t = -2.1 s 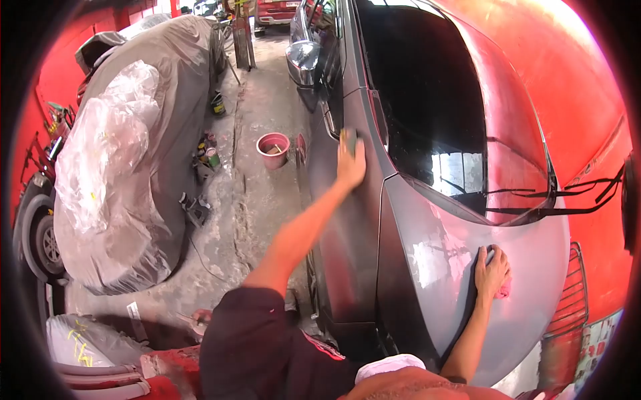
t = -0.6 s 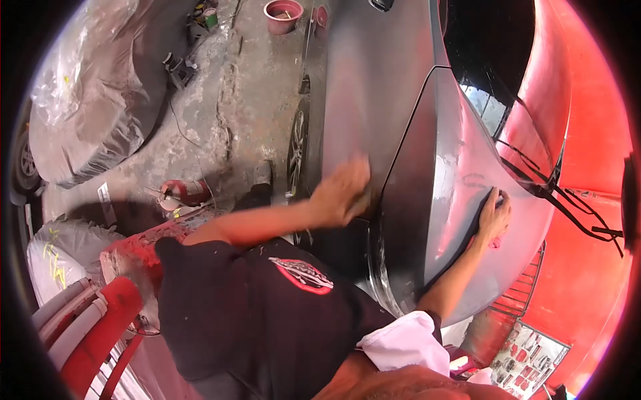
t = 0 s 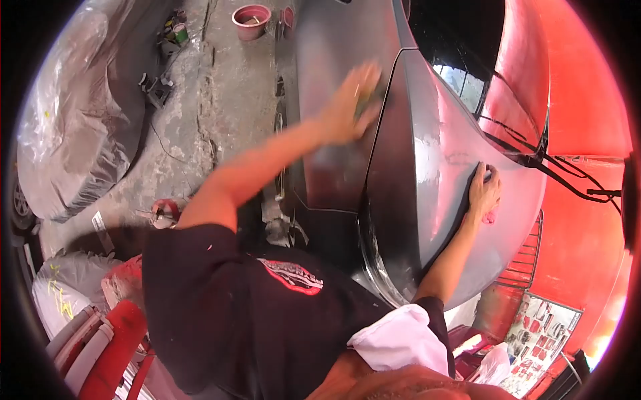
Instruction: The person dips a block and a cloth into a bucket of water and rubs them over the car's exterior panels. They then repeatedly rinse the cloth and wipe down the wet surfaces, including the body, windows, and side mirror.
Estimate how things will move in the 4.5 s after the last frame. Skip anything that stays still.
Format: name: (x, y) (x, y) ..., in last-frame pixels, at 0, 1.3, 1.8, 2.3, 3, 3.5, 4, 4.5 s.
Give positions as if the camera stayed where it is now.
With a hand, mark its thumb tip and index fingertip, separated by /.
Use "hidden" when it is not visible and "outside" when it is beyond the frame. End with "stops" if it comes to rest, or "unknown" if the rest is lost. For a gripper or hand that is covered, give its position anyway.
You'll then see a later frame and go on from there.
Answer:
green and yellow sanding block: (363, 101) (317, 73) (296, 24) (262, 29) (429, 29) (471, 76) (479, 88) (481, 87)
pink cloth: (489, 215) (461, 157) (407, 81) (354, 30) (409, 42) (455, 89) (457, 99) (461, 100)
left hand: (378, 107)/(378, 71) (316, 69)/(310, 46) (302, 20)/(295, 25) (261, 24)/(265, 37) (335, 43)/(324, 27) (330, 19)/(320, 6) (331, 16)/(324, 6) (293, 9)/(290, 3)
right hand: (483, 159)/(490, 162) (452, 141)/(464, 140) outside (326, 43)/(323, 27) (425, 27)/(432, 32) (464, 76)/(463, 86) (473, 89)/(470, 91) (474, 90)/(471, 90)

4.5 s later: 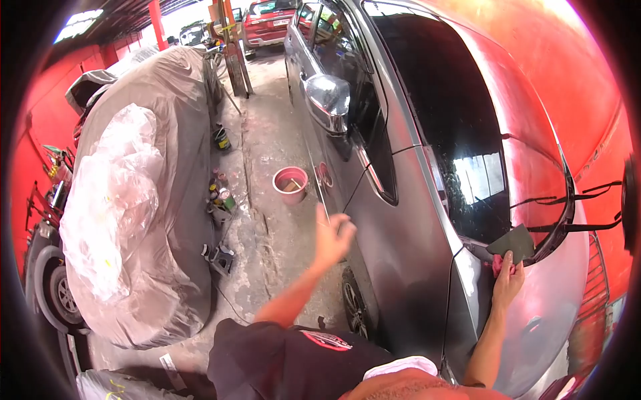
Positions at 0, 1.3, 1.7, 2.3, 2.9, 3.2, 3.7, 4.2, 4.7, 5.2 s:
green and yellow sanding block: (512, 244) (511, 243) (512, 244) (460, 265) (408, 299) (356, 268) (374, 208) (376, 201) (389, 227) (389, 253)
pink cloth: (500, 265) (499, 263) (499, 263) (470, 280) (429, 298) (484, 263) (470, 250) stops
right hand: (508, 252)/(505, 249) (509, 249)/(507, 248) (507, 252)/(503, 253) (462, 268)/(468, 263) (423, 293)/(420, 285) (478, 249)/(485, 236) (465, 242)/(467, 232) stops

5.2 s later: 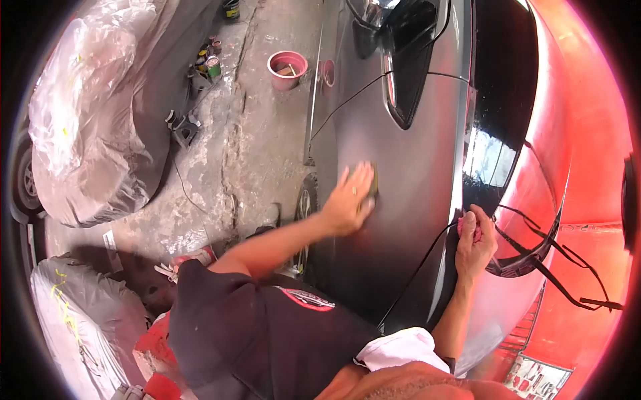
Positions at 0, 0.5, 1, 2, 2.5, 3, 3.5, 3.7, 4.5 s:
green and yellow sanding block: (372, 180) (356, 162) (345, 97) (378, 109) (357, 97) (348, 95) (314, 137) (314, 143) (307, 136)
left hand: (369, 190)/(368, 159) (360, 174)/(348, 149) (353, 99)/(341, 94) (386, 108)/(373, 88) (367, 100)/(356, 87) (361, 95)/(349, 91) (319, 136)/(313, 151) (318, 145)/(320, 139) (317, 145)/(319, 132)

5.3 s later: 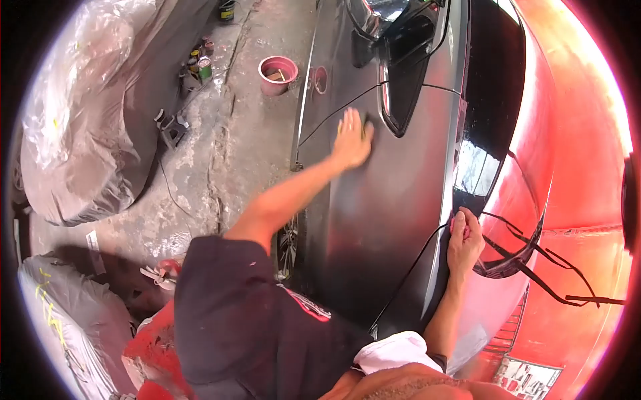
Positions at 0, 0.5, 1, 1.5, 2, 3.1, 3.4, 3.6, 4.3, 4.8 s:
green and yellow sanding block: (363, 126) (373, 193) (366, 195) (345, 106) (377, 96) (419, 225) (437, 190) (414, 175) (373, 209) (365, 151)
left hand: (371, 130)/(356, 110) (372, 197)/(368, 164) (365, 187)/(366, 157) (355, 104)/(339, 97) (384, 100)/(371, 82) (421, 217)/(435, 184) (446, 190)/(447, 149) (416, 180)/(418, 143) (373, 214)/(374, 182) (370, 151)/(357, 129)

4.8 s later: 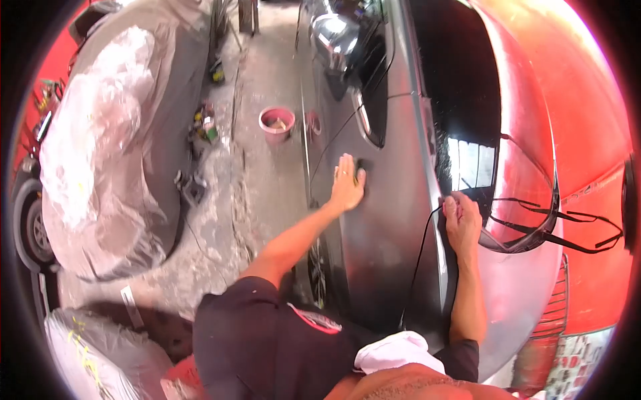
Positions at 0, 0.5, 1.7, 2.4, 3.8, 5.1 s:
green and yellow sanding block: (358, 170) (313, 214) (270, 130) hidden (276, 125) (276, 125)
pink cloth: (456, 211) (463, 216) (303, 104) (283, 44) (275, 46) (306, 140)
left hand: (362, 169)/(348, 153) (308, 199)/(302, 195) (265, 99)/(264, 103) (284, 44)/(296, 54) (278, 50)/(277, 50) (298, 88)/(301, 91)
right hand: (449, 199)/(453, 193) (455, 200)/(461, 195) (304, 95)/(307, 99) (290, 37)/(288, 41) (281, 27)/(281, 36) (316, 196)/(319, 213)

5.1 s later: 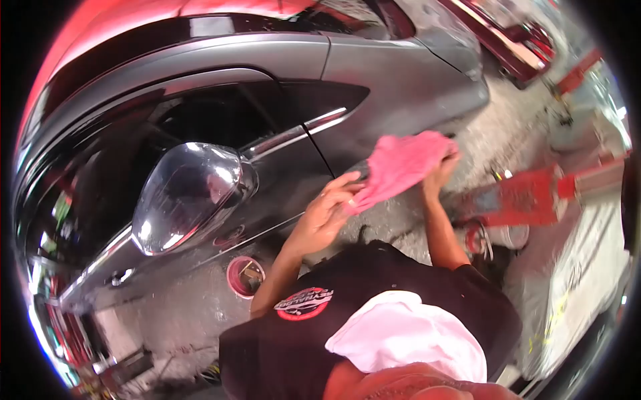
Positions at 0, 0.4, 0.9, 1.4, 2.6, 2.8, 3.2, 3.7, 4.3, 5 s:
pink cloth: (403, 166) (386, 59) (163, 95) (37, 193) (379, 58) (446, 63) (450, 52) (395, 85) (473, 34) (463, 41)
left hand: (348, 201)/(352, 195) (337, 193)/(333, 181) (271, 246)/(272, 245) (274, 262)/(275, 262) (202, 45)/(198, 17) (212, 42)/(203, 18) (211, 41)/(200, 21) (211, 42)/(198, 24) (339, 27)/(317, 16) (328, 22)/(300, 20)
right hand: (440, 143)/(443, 139) (383, 42)/(384, 24) (154, 79)/(143, 42) unknown

